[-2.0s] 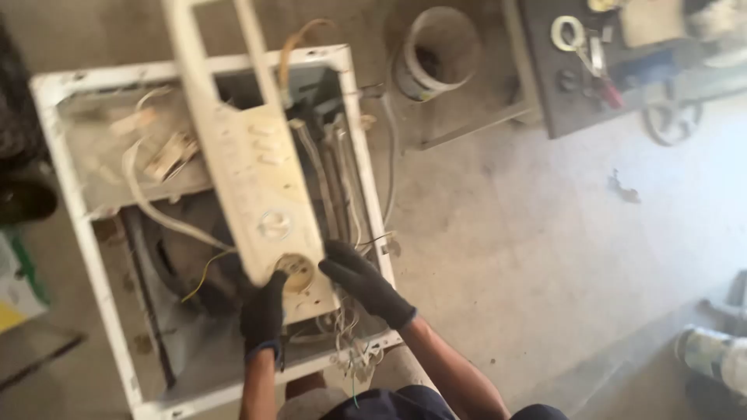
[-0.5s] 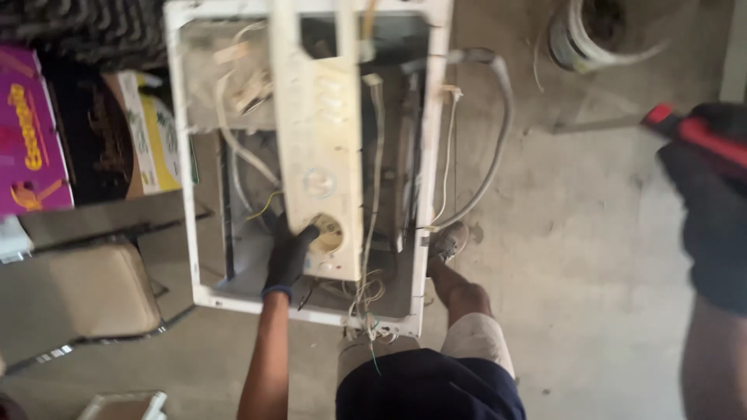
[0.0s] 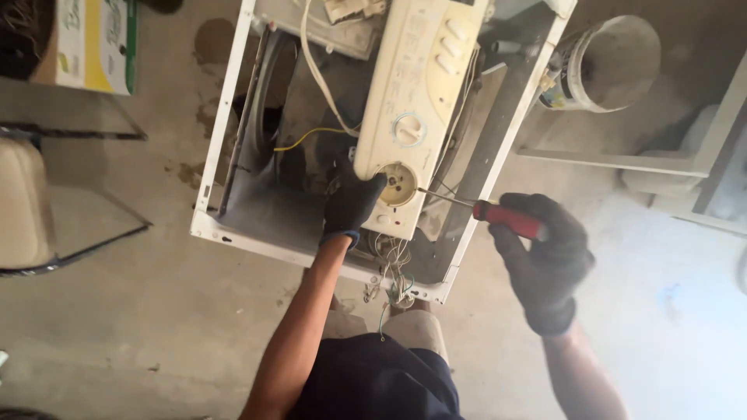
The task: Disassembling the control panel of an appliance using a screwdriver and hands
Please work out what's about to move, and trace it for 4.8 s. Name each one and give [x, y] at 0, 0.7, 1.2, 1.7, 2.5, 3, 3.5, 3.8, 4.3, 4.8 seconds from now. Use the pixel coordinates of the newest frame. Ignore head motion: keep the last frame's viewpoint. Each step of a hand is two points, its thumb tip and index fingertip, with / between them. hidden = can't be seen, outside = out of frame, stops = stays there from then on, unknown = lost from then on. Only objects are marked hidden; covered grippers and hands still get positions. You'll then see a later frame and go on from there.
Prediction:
red-handled screwdriver: [481, 210] [430, 203] [407, 196] [363, 186] [391, 179] [434, 197] [431, 195] [432, 196] [401, 202] [382, 205]
right hand: [485, 221]/[520, 198] [458, 208]/[486, 192] [433, 200]/[444, 172] [395, 192]/[395, 158] [423, 178]/[436, 144] [467, 198]/[489, 183] [465, 196]/[491, 180] [466, 196]/[492, 180] [428, 217]/[454, 197] [425, 221]/[436, 204]

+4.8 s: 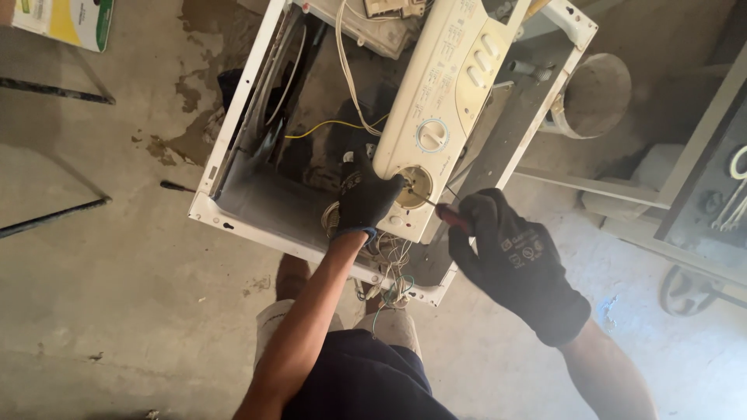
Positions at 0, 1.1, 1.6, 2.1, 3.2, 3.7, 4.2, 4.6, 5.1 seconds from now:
left hand: [400, 176]/[375, 150] [399, 178]/[373, 152] [400, 178]/[376, 153] [402, 183]/[377, 160] [410, 199]/[372, 171] [410, 204]/[371, 173] [407, 204]/[371, 177] [415, 204]/[377, 190] [410, 208]/[362, 188]
right hand: [453, 229]/[467, 214] [451, 232]/[470, 213] [445, 220]/[468, 190] [442, 214]/[461, 180] [460, 235]/[462, 206] [439, 200]/[457, 195] [458, 239]/[461, 200] [449, 230]/[465, 200] [453, 225]/[467, 218]

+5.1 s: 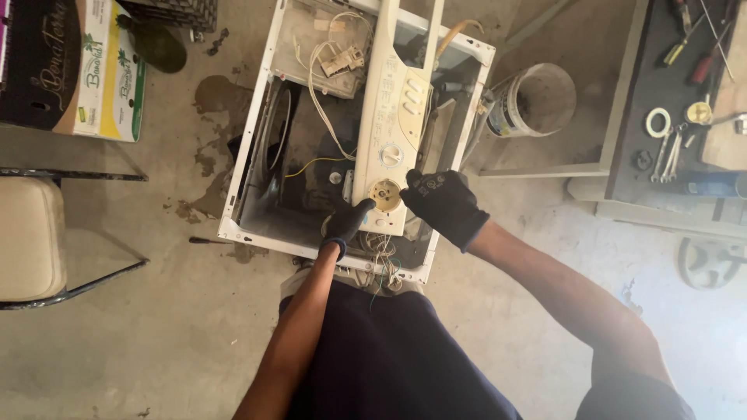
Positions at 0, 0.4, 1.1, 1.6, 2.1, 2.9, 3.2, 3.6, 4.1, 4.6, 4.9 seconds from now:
right hand: [404, 197]/[416, 192] [408, 199]/[427, 203] [412, 216]/[419, 202] [394, 205]/[401, 195] [396, 218]/[410, 213] [409, 210]/[410, 200] [400, 204]/[415, 208] [396, 207]/[417, 195] [405, 209]/[415, 207] [396, 207]/[410, 202] [389, 202]/[398, 199]

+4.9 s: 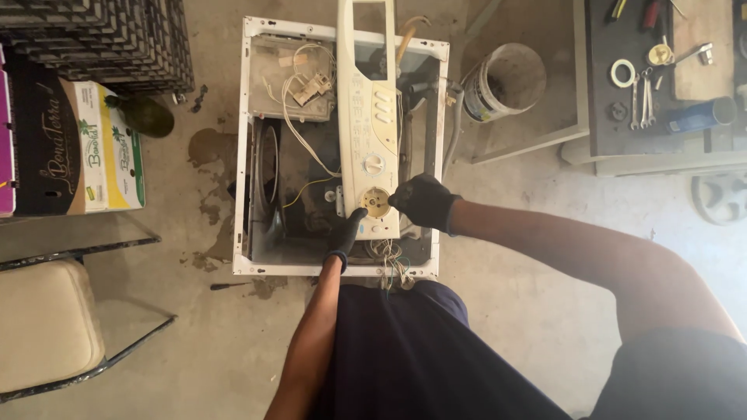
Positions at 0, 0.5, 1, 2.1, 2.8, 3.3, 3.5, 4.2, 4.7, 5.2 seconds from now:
cream control panel: [368, 121] [366, 120] [372, 121] [388, 128] [408, 113] [408, 113] [408, 113] [408, 113] [359, 129] [353, 132]
red-handled screwdriver: [391, 198] [400, 200] [394, 204] [575, 247] [635, 179] [676, 162] [669, 106] [529, 231] [479, 258] [488, 249]
small black disc: [616, 112] [616, 112] [616, 112] [616, 112] [616, 112] [616, 112] [621, 111] [510, 232] [463, 261] [471, 251]
left hand: [375, 207]/[338, 210] [375, 207]/[343, 210] [379, 205]/[345, 208] [341, 207]/[344, 200] [620, 171]/[609, 175] [609, 129]/[610, 140] [590, 142]/[573, 156] [387, 234]/[387, 226] [355, 203]/[352, 199] [352, 204]/[347, 198]
right hand: [385, 206]/[393, 201] [416, 202]/[414, 197] [392, 203]/[406, 198] [574, 249]/[570, 250] [630, 182]/[639, 180] [662, 159]/[669, 166] [649, 100]/[659, 97] [511, 232]/[507, 225] [464, 261]/[460, 257] [473, 251]/[468, 248]

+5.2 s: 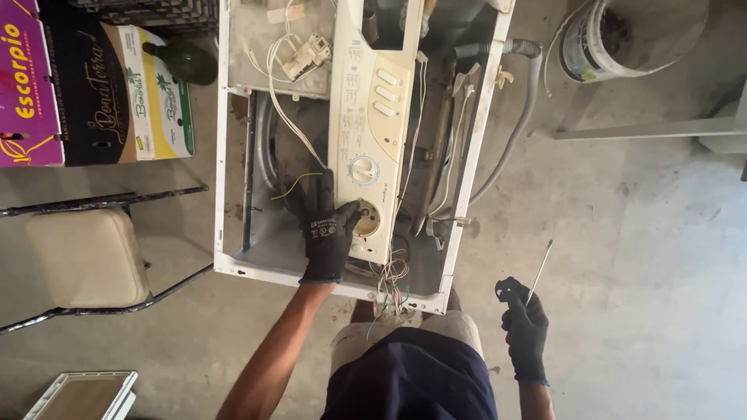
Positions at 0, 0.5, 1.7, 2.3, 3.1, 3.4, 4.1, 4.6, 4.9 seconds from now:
cream control panel: [370, 119] [373, 118] [373, 118] [373, 118] [373, 118] [373, 119] [381, 115] [391, 112] [388, 111]
red-handled screwdriver: [531, 294] [540, 299] [450, 250] [394, 255] [401, 260] [409, 250] [404, 237] [421, 249] [443, 255]
small black disc: [508, 289] [516, 291] [268, 28] stops
left hand: [360, 210]/[357, 200] [336, 214]/[336, 207] [256, 42]/[230, 14] [337, 272]/[332, 263] [334, 240]/[330, 228] [351, 227]/[341, 210] [359, 213]/[357, 205] [373, 195]/[357, 171] [372, 192]/[360, 168]
right hand: [509, 293]/[504, 284] [515, 295]/[511, 290] [430, 255]/[427, 243] [405, 274]/[401, 257] [401, 268]/[406, 252] [408, 263]/[416, 244] [402, 244]/[411, 228] [419, 259]/[436, 242] [445, 266]/[451, 248]

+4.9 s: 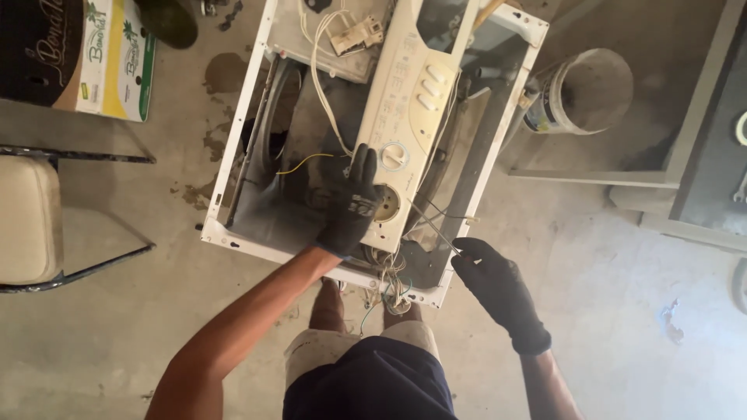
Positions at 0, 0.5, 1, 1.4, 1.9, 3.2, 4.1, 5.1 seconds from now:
red-handled screwdriver: [453, 247] [420, 267] [416, 276] [413, 278] [403, 265] [397, 263] [483, 311] [478, 258]
left hand: [377, 184]/[372, 158] [364, 211]/[370, 198] [362, 222]/[365, 217] [361, 228]/[365, 221] [363, 228]/[370, 223] [391, 248]/[396, 246] [387, 248]/[388, 244] [388, 241]/[389, 240]
right hand: [458, 257]/[459, 242] [428, 287]/[415, 264] [430, 296]/[410, 258] [428, 302]/[407, 262] [432, 299]/[409, 263] [401, 275]/[397, 247] [401, 261]/[400, 250] [391, 244]/[390, 236]

